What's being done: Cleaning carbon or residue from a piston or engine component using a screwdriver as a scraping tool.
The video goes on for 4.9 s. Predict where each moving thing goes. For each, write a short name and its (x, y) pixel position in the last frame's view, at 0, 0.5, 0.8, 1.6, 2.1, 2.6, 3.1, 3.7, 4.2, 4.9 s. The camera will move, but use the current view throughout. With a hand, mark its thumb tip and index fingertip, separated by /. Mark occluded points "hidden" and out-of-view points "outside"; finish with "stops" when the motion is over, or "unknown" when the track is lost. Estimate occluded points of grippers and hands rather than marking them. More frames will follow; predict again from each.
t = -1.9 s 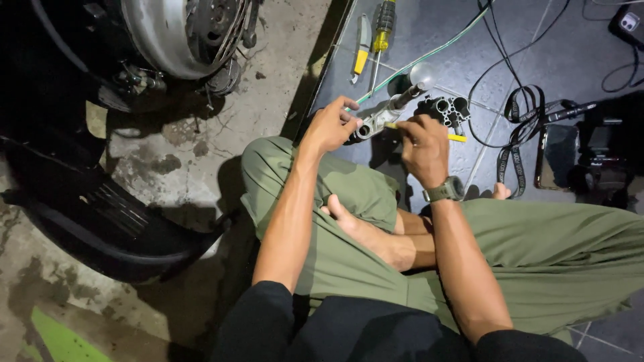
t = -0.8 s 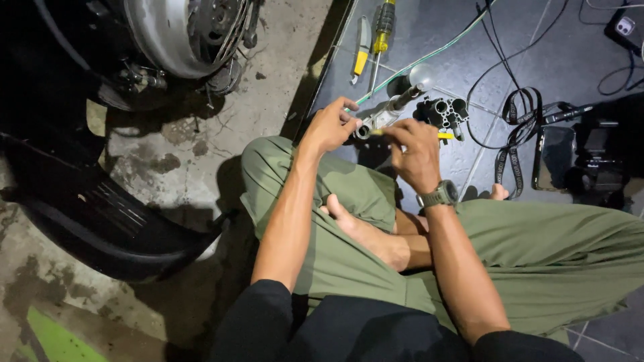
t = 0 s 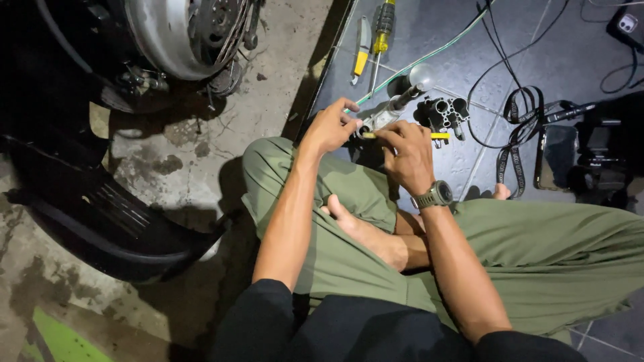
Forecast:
left hand: (356, 125)/(356, 113) (356, 126)/(357, 113) (357, 124)/(357, 112) (357, 126)/(356, 113) (357, 126)/(356, 113) (358, 126)/(357, 114) (362, 149)/(359, 124) stops
right hand: (381, 145)/(374, 137) (391, 140)/(384, 133) (381, 145)/(374, 137) (390, 138)/(382, 136) (382, 145)/(375, 138) (385, 139)/(379, 134) (383, 138)/(379, 133) (388, 138)/(385, 131) (382, 134)/(378, 127) (368, 139)/(365, 131)

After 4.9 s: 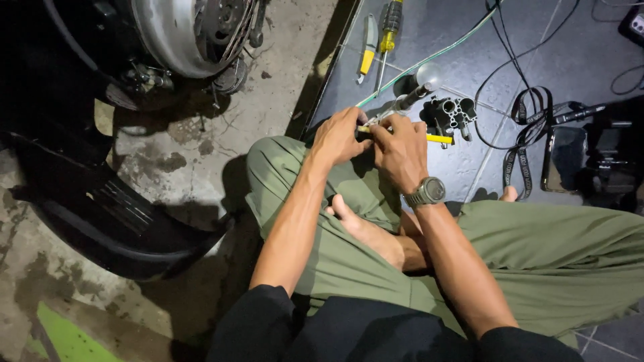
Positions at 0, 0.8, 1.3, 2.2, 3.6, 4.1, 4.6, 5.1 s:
yellow toothbrush: (406, 135) (414, 132) (407, 141) (413, 143) (424, 136) (411, 141) (427, 136) (417, 139)
right hand: (373, 140)/(369, 132) (387, 133)/(382, 125) (382, 134)/(379, 130) (386, 135)/(385, 130) (400, 123)/(398, 121) (387, 135)/(384, 130) (407, 126)/(402, 120) (399, 132)/(390, 124)

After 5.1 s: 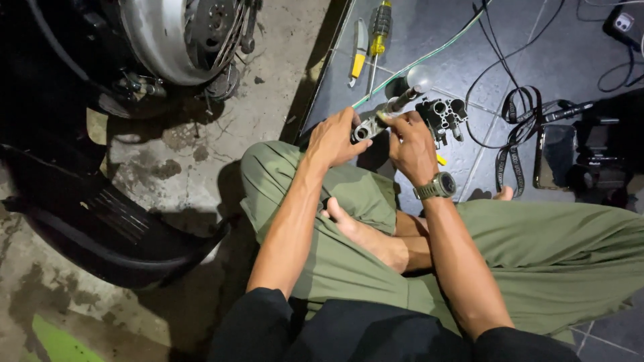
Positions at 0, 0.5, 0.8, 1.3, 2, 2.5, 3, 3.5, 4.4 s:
left hand: (365, 144)/(353, 126) (366, 146)/(353, 126) (368, 146)/(354, 126) (369, 146)/(356, 125) (370, 147)/(356, 125) (365, 125)/(352, 108) (349, 116)/(344, 106) (365, 142)/(352, 122) (366, 144)/(358, 119)
right hand: (394, 132)/(384, 124) (390, 135)/(387, 126) (391, 135)/(384, 128) (405, 129)/(397, 121) (400, 135)/(396, 124) (406, 146)/(401, 123) (401, 142)/(395, 128) (402, 134)/(398, 126) (405, 145)/(400, 133)

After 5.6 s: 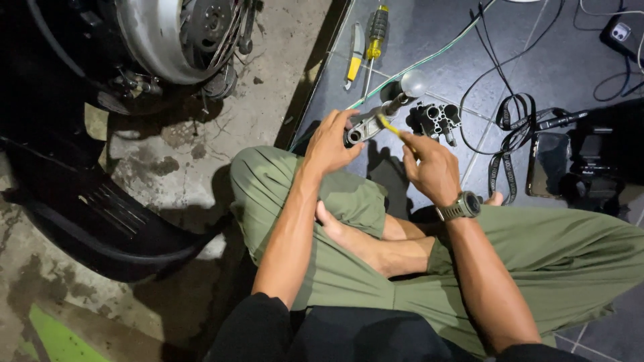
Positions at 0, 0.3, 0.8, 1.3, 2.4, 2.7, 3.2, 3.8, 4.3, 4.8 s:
yellow toothbrush: (408, 141) (408, 143) (414, 140) (408, 149) (412, 129) (409, 122) (414, 119) (413, 123) (410, 131) (414, 132)
left hand: (362, 151)/(358, 115) (363, 150)/(354, 122) (363, 150)/(356, 123) (361, 151)/(353, 127) stops
right hand: (405, 149)/(402, 136) (409, 150)/(406, 138) (417, 150)/(415, 138) (412, 158)/(406, 146) (422, 134)/(414, 129) (424, 130)/(411, 122) (427, 128)/(415, 117) (425, 130)/(414, 123) (415, 138)/(410, 131) (420, 141)/(417, 135)

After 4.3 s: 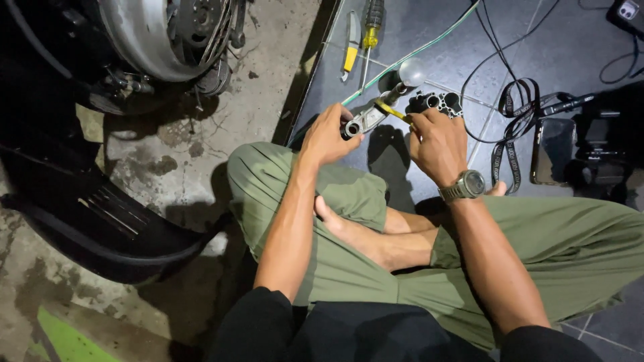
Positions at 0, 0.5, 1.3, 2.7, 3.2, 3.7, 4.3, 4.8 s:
yellow toothbrush: (409, 121) (412, 121) (404, 128) (402, 135) (406, 133) (407, 132) (406, 137) (401, 137)
left hand: (361, 139)/(348, 120) (361, 139)/(349, 119) (353, 124)/(351, 119) (349, 115)/(343, 124) stops
right hand: (414, 128)/(408, 121) (418, 131)/(415, 124) (409, 137)/(407, 127) (406, 144)/(404, 135) (410, 143)/(408, 133) (411, 142)/(409, 132) (409, 149)/(406, 134) (409, 151)/(402, 137)

